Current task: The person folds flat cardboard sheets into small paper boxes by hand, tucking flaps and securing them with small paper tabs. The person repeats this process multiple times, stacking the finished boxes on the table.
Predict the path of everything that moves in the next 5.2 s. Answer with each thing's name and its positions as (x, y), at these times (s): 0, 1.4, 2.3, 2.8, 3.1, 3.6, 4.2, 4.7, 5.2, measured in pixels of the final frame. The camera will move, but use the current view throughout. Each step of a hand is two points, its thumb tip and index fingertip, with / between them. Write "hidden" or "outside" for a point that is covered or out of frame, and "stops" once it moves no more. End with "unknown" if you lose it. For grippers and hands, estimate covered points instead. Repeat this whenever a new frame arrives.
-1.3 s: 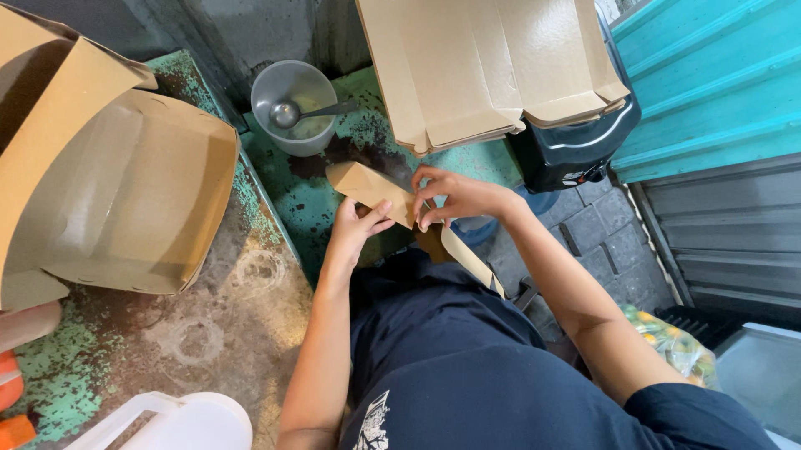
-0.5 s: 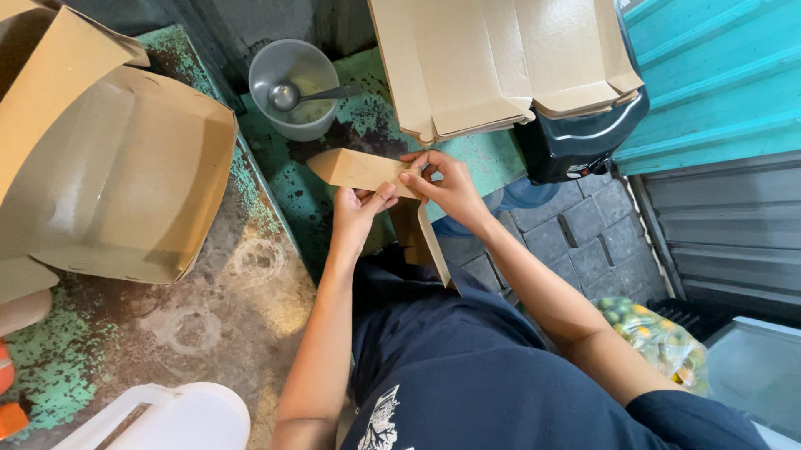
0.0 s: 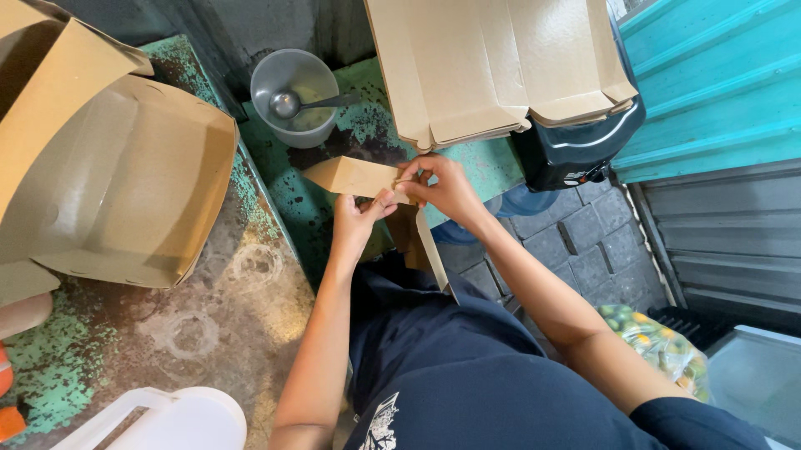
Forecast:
brown cardboard folding food box: (382, 188) (374, 191) (380, 189) (422, 243) (415, 245) (406, 254) (410, 226) (385, 238) (354, 218)
left hand: (390, 191)/(382, 178) (384, 188)/(382, 179) (414, 205)/(405, 188) (416, 293)/(416, 249) (394, 249)/(395, 235) (387, 214)/(374, 230) (369, 242)/(374, 262) (361, 314)/(360, 324) (368, 263)/(368, 245)
right hand: (397, 184)/(402, 179) (389, 185)/(384, 160) (465, 227)/(436, 180) (409, 189)/(378, 179) (403, 190)/(402, 183) (406, 221)/(410, 198) (395, 266)/(403, 253) (381, 333)/(391, 310) (399, 262)/(398, 251)

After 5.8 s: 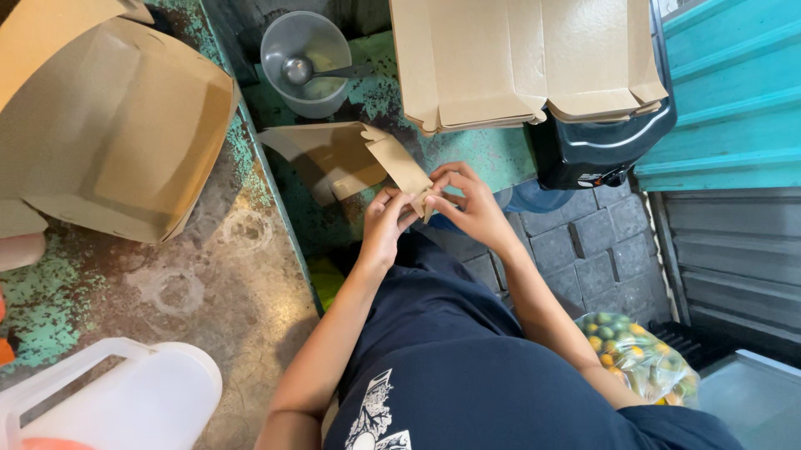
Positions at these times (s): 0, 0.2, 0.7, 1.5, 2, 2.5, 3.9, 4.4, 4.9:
brown cardboard folding food box: (363, 165) (371, 164) (372, 170) (371, 169) (367, 166) (368, 165) (369, 162) (378, 169) (383, 177)
left hand: (408, 195)/(405, 194) (409, 196)/(405, 190) (416, 201)/(422, 200) (412, 201)/(413, 203) (415, 203)/(412, 210) (418, 204)/(416, 203) (411, 197)/(407, 204) (417, 200)/(410, 197) (401, 189)/(404, 193)
right hand: (430, 198)/(435, 193) (427, 200)/(433, 198) (431, 199)/(439, 200) (435, 200)/(437, 201) (434, 205)/(439, 201) (431, 203)/(438, 200) (425, 204)/(431, 202) (412, 164)/(409, 171) (419, 180)/(426, 187)

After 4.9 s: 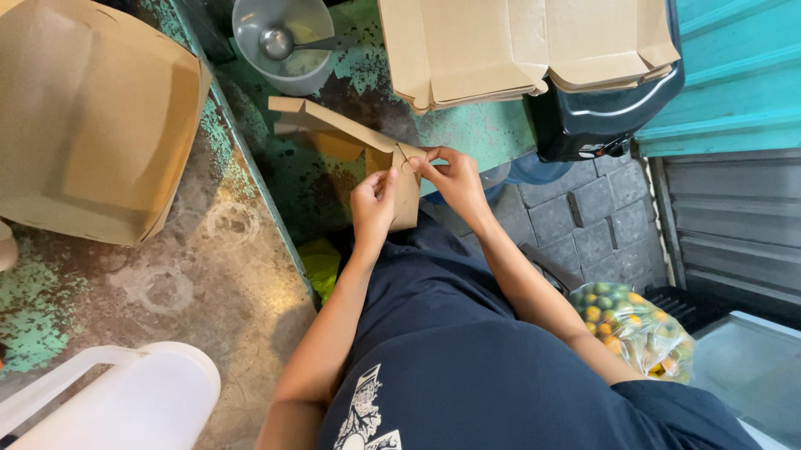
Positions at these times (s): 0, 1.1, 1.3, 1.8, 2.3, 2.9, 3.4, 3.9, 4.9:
brown cardboard folding food box: (376, 156) (372, 158) (375, 156) (375, 155) (376, 155) (379, 152) (372, 161) (373, 157) (428, 184)
left hand: (394, 168)/(398, 172) (401, 172)/(402, 178) (402, 172)/(402, 177) (400, 174)/(400, 178) (400, 175)/(398, 179) (408, 171)/(405, 170) (409, 164)/(408, 163) (410, 162)/(405, 156) (382, 174)/(397, 161)
right hand: (413, 159)/(420, 165) (423, 155)/(419, 162) (421, 158)/(419, 163) (416, 166)/(416, 166) (415, 170)/(419, 172) (426, 162)/(436, 158) (416, 160)/(414, 149) (410, 153)/(405, 145) (494, 157)/(476, 139)

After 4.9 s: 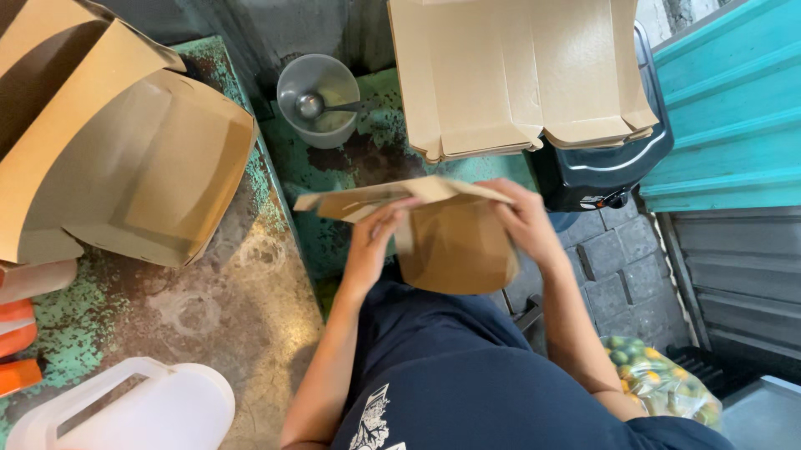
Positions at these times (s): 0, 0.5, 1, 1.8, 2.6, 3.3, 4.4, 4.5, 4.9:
brown cardboard folding food box: (438, 228) (450, 158) (410, 204) (397, 231) (412, 228) (426, 231) (389, 238) (389, 239) (429, 206)
left hand: (395, 218)/(410, 207) (355, 190)/(364, 153) (331, 180)/(332, 157) (371, 190)/(372, 162) (395, 205)/(408, 165) (427, 219)/(407, 172) (371, 188)/(369, 195) (373, 189)/(373, 196) (406, 220)/(403, 223)
right hand: (499, 205)/(482, 188) (508, 180)/(502, 167) (473, 212)/(477, 178) (431, 166)/(417, 162) (437, 179)/(432, 179) (427, 199)/(428, 178) (416, 228)/(415, 222) (415, 224)/(417, 217) (445, 224)/(441, 216)

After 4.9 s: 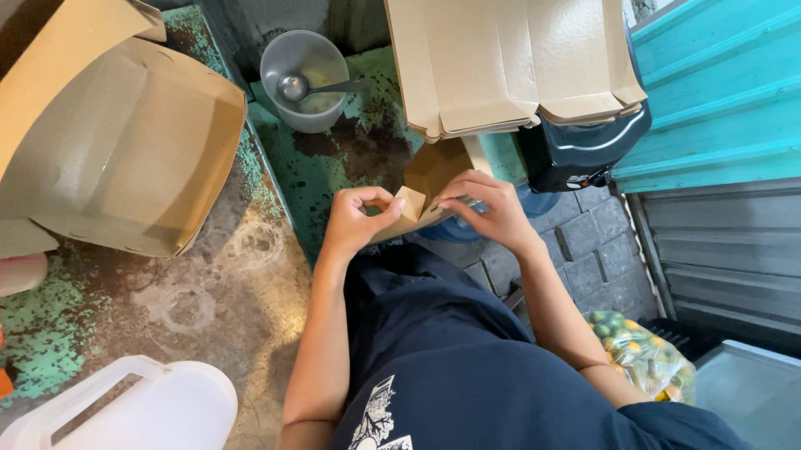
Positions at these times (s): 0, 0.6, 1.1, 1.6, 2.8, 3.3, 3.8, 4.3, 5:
brown cardboard folding food box: (425, 188) (431, 176) (425, 179) (414, 171) (415, 173) (416, 173) (419, 172) (406, 193) (397, 197)
left hand: (402, 203)/(398, 207) (392, 195)/(388, 185) (400, 209)/(403, 197) (402, 211)/(405, 201) (406, 209)/(407, 203) (405, 206)/(406, 201) (419, 207)/(402, 195) (370, 170)/(343, 145) (404, 190)/(388, 177)
right hand: (444, 205)/(440, 197) (420, 210)/(420, 205) (420, 221)/(423, 217) (418, 222)/(420, 217) (421, 216)/(420, 210) (419, 211)/(415, 204) (421, 213)/(424, 193) (459, 207)/(454, 207) (503, 159)/(491, 145)

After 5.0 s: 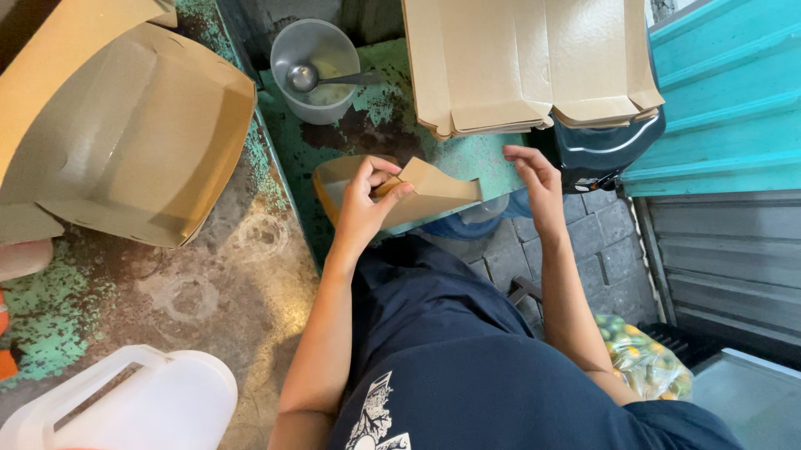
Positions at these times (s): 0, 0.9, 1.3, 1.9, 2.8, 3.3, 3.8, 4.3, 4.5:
brown cardboard folding food box: (403, 194) (407, 219) (401, 244) (380, 227) (386, 183) (383, 192) (377, 197) stops
left hand: (411, 186)/(395, 173) (429, 205)/(418, 187) (437, 213)/(433, 211) (436, 193)/(426, 209) (438, 200)/(437, 199) stops
right hand: (513, 159)/(501, 144) (444, 192)/(435, 174) (445, 198)/(435, 186) (446, 210)/(448, 198) (465, 229)/(460, 223) (462, 224)/(465, 220) (458, 225)/(459, 222) stops

